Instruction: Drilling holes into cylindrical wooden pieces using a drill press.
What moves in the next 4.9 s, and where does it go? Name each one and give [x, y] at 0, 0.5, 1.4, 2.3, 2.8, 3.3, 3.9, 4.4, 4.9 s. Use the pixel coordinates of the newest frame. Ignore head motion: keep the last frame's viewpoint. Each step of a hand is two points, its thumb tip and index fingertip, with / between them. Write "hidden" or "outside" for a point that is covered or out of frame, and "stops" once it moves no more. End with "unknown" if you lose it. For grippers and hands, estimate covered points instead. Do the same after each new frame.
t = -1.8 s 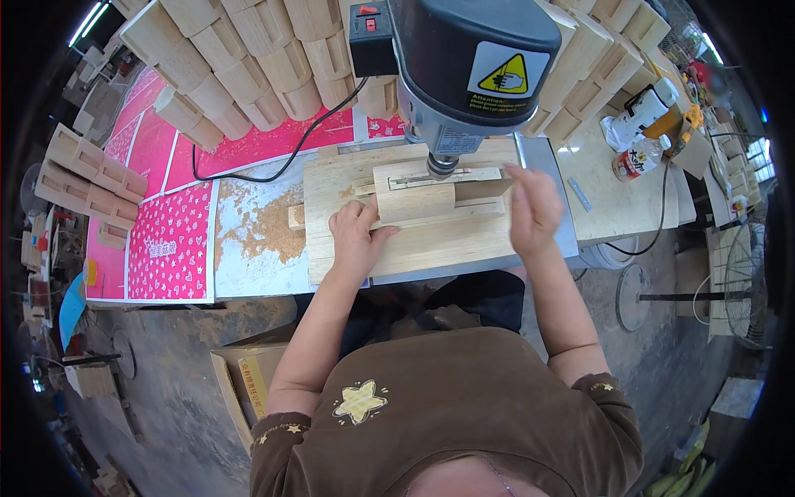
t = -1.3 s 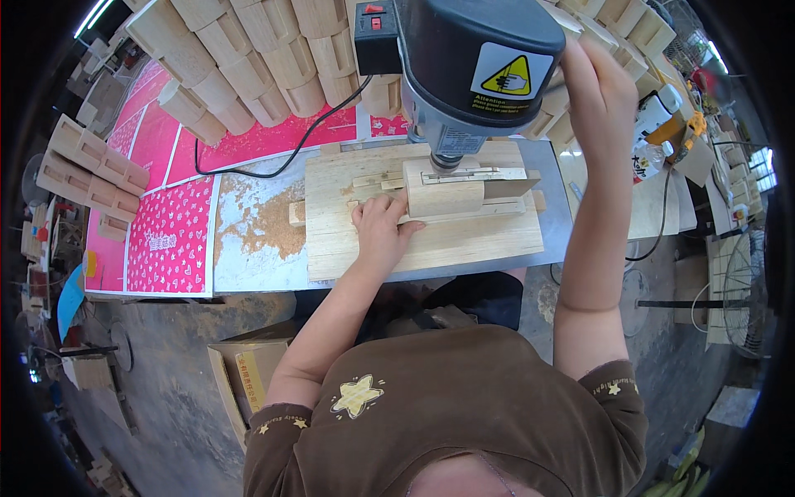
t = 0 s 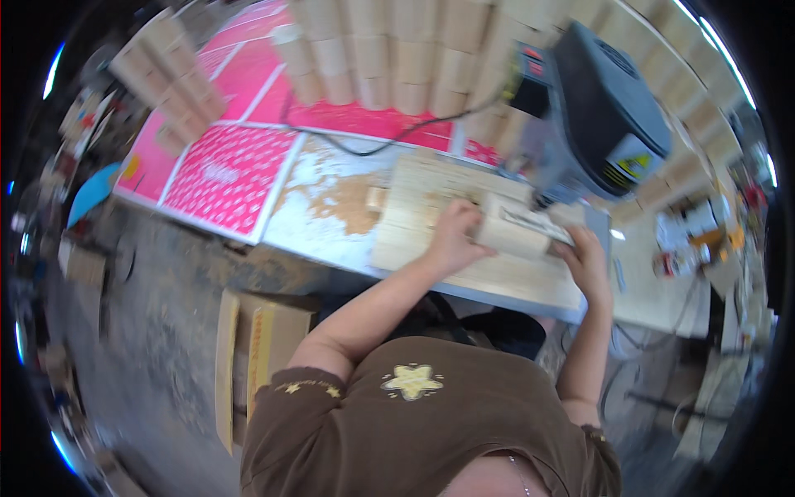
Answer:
slotted wooden cylinder: [512, 227] [246, 161] [156, 119] stops
slotted wooden cylinder: [293, 50] [293, 50] [293, 50] [289, 52] [360, 192] [447, 251] [462, 261] [509, 245] [495, 219]
wooden jig with guide arm: [562, 245] [518, 265] [551, 291] [519, 282] [511, 281] [523, 272] [522, 272] [546, 260] [540, 237]
left hand: [491, 252]/[483, 224] [262, 181]/[235, 162] [154, 116]/[140, 113] [302, 65]/[278, 55] [347, 190]/[351, 168] [441, 230]/[441, 217] [452, 243]/[458, 229] [480, 266]/[468, 220] [460, 248]/[458, 211]
right hand: [559, 248]/[562, 228] [569, 283]/[573, 264] [591, 317]/[593, 305] [559, 306]/[567, 291] [556, 301]/[561, 279] [561, 279]/[569, 260] [554, 274]/[561, 256] [549, 264]/[560, 246] [544, 237]/[554, 217]

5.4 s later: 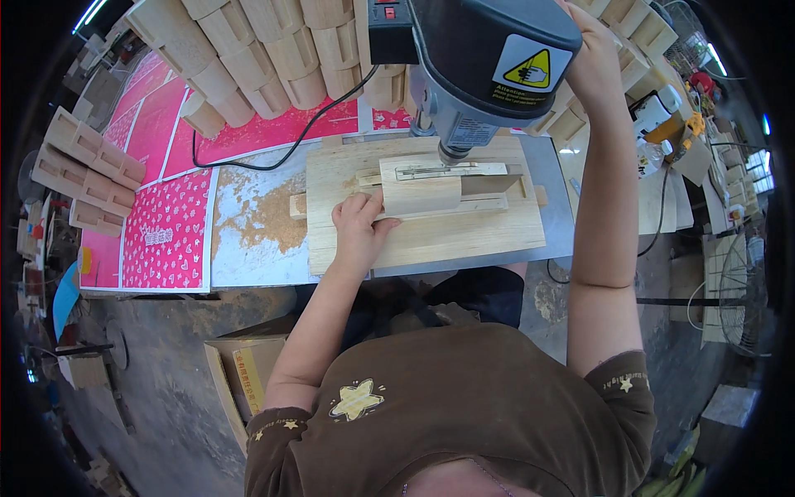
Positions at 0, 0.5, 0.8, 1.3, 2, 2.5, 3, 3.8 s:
slotted wooden cylinder: [420, 185] [385, 196] [382, 192] [426, 189] [402, 189] [405, 182] [335, 222] [450, 188]
wooden jig with guide arm: [484, 186] [458, 185] [456, 189] [501, 184] [468, 197] [491, 186] [452, 211] [498, 191]
drill press feed lever with red knob: [562, 10] [506, 142] [533, 141] [555, 100] [567, 128] [573, 40] [573, 40] hidden
left hand: [394, 225]/[385, 192] [383, 229]/[375, 206] [384, 224]/[378, 202] [411, 221]/[405, 194] [404, 223]/[399, 201] [416, 210]/[410, 192] [314, 215]/[320, 220] [431, 236]/[411, 195]
right hand: [537, 4]/[523, 4] [506, 182]/[509, 155] [534, 170]/[535, 163] [570, 74]/[564, 89] [537, 109]/[549, 126] [489, 180]/[495, 153] [490, 205]/[498, 186] [499, 194]/[501, 167]

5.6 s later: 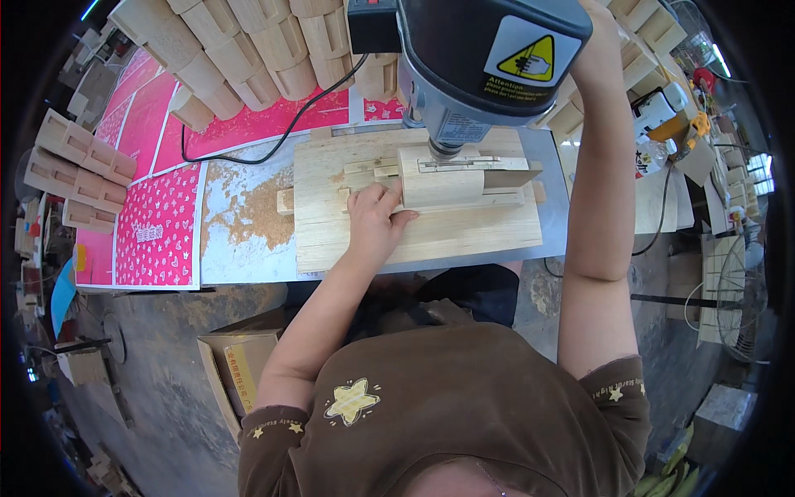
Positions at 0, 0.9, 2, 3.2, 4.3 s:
slotted wooden cylinder: [441, 178] [435, 177] [310, 242] [412, 179] [408, 183]
wooden jig with guide arm: [503, 181] [498, 178] [423, 229] [467, 180] [474, 182]
drill press feed lever with red knob: hidden [582, 113] hidden hidden [519, 147]
left hand: [412, 217]/[404, 183] [407, 219]/[395, 184] [279, 232]/[288, 243] [386, 223]/[375, 185] [380, 223]/[373, 189]
right hand: outside [580, 84]/[574, 78] [474, 218]/[475, 196] [471, 180]/[473, 148] [512, 173]/[506, 167]

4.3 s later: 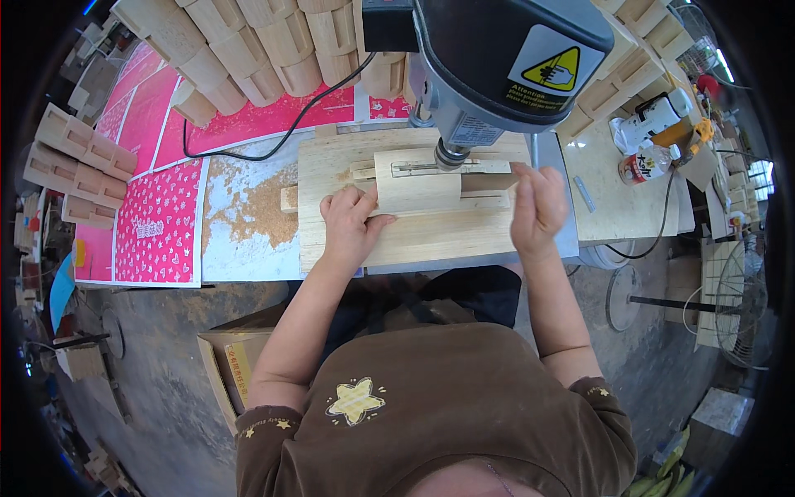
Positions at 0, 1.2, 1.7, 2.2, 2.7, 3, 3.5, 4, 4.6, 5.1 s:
slotted wooden cylinder: [417, 181] [448, 179] [446, 179] [304, 232] [175, 256] [151, 238] [136, 232] [46, 212] [55, 203] [52, 202]
wooden jig with guide arm: [484, 183] [510, 181] [510, 181] [427, 226] [438, 250] [459, 218] [472, 217] [492, 228] [505, 238] [475, 238]
drill press feed lever with red knob: [535, 152] [567, 137] hidden hidden hidden hidden hidden hidden hidden hidden
left hand: [388, 220]/[382, 187] [416, 219]/[409, 183] [422, 210]/[413, 185] [304, 255]/[298, 219] [188, 265]/[173, 252] [167, 235]/[150, 232] [167, 229]/[147, 236] [54, 207]/[46, 227] [65, 194]/[58, 213] [211, 104]/[191, 90]
right hand: [525, 177]/[520, 170] [582, 151]/[573, 149] [513, 145]/[513, 117] [478, 226]/[476, 205] [514, 250]/[514, 232] [526, 228]/[527, 211] [532, 236]/[532, 216] [545, 244]/[544, 230] [556, 260]/[565, 246] [531, 263]/[531, 238]

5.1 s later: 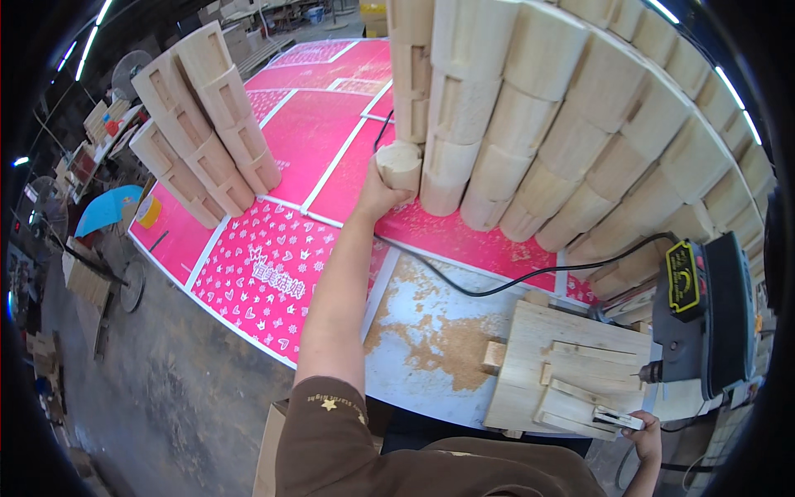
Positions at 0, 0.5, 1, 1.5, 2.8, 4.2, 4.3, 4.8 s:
slotted wooden cylinder: [400, 170] [423, 236] [572, 411] [581, 425] [596, 370] [607, 373] stops
wooden jig with guide arm: [586, 411] [580, 418] [581, 406] [597, 406] [626, 377] [636, 379] stops
left hand: [415, 187]/[391, 153] [436, 258]/[389, 209] [535, 422]/[559, 370] [550, 438]/[565, 389] [553, 389]/[564, 363] [566, 393]/[577, 367] [565, 392]/[577, 367] [576, 390]/[581, 365]
right hand: [620, 438]/[627, 419] [618, 435]/[622, 422] [618, 404]/[624, 392] [618, 406]/[623, 390] [743, 288]/[740, 268] [694, 395]/[686, 395] [669, 399]/[665, 396] [746, 306]/[743, 295]

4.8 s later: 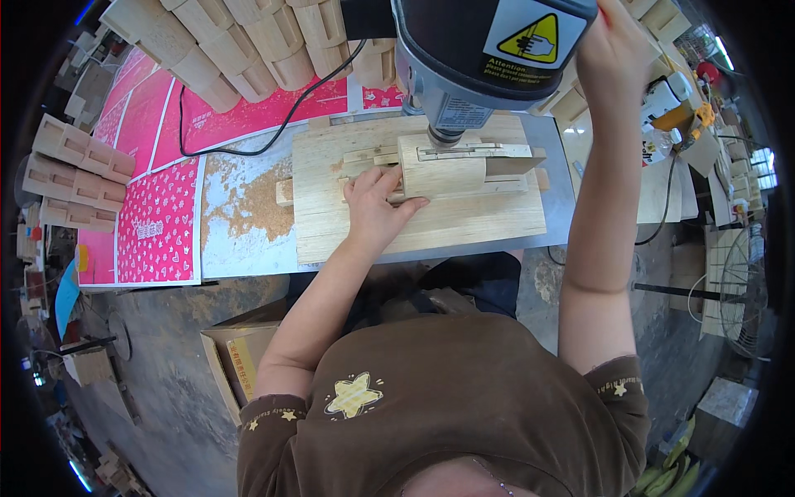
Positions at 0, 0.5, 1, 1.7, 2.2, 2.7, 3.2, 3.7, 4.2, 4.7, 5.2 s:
slotted wooden cylinder: [442, 166] [420, 183] [353, 228] [425, 197] [415, 165] [412, 170] [413, 166] [444, 166] [436, 164] [423, 171] [418, 164]
wooden jig with guide arm: [507, 166] [483, 187] [452, 218] [483, 201] [470, 168] [479, 172] [480, 167] [509, 169] [501, 164] [476, 174] [477, 169]
drill press feed lever with red knob: hidden hidden hidden hidden hidden hidden [530, 136] [535, 134] [540, 131] [513, 101] [488, 25]
left hand: [419, 201]/[405, 171] [396, 219]/[384, 196] [324, 217]/[320, 238] [402, 217]/[390, 209] [393, 210]/[374, 170] [389, 213]/[375, 179] [389, 209]/[376, 172] [416, 204]/[406, 172] [409, 203]/[398, 170] [403, 212]/[392, 183] [403, 200]/[394, 177]
right hand: outside [498, 182]/[501, 165] [494, 208]/[496, 186] [492, 200]/[494, 179] [480, 168]/[481, 141] outside [518, 165]/[515, 156] [545, 12]/[559, 23] [540, 158]/[531, 156] [559, 91]/[563, 98] [480, 162]/[484, 139]

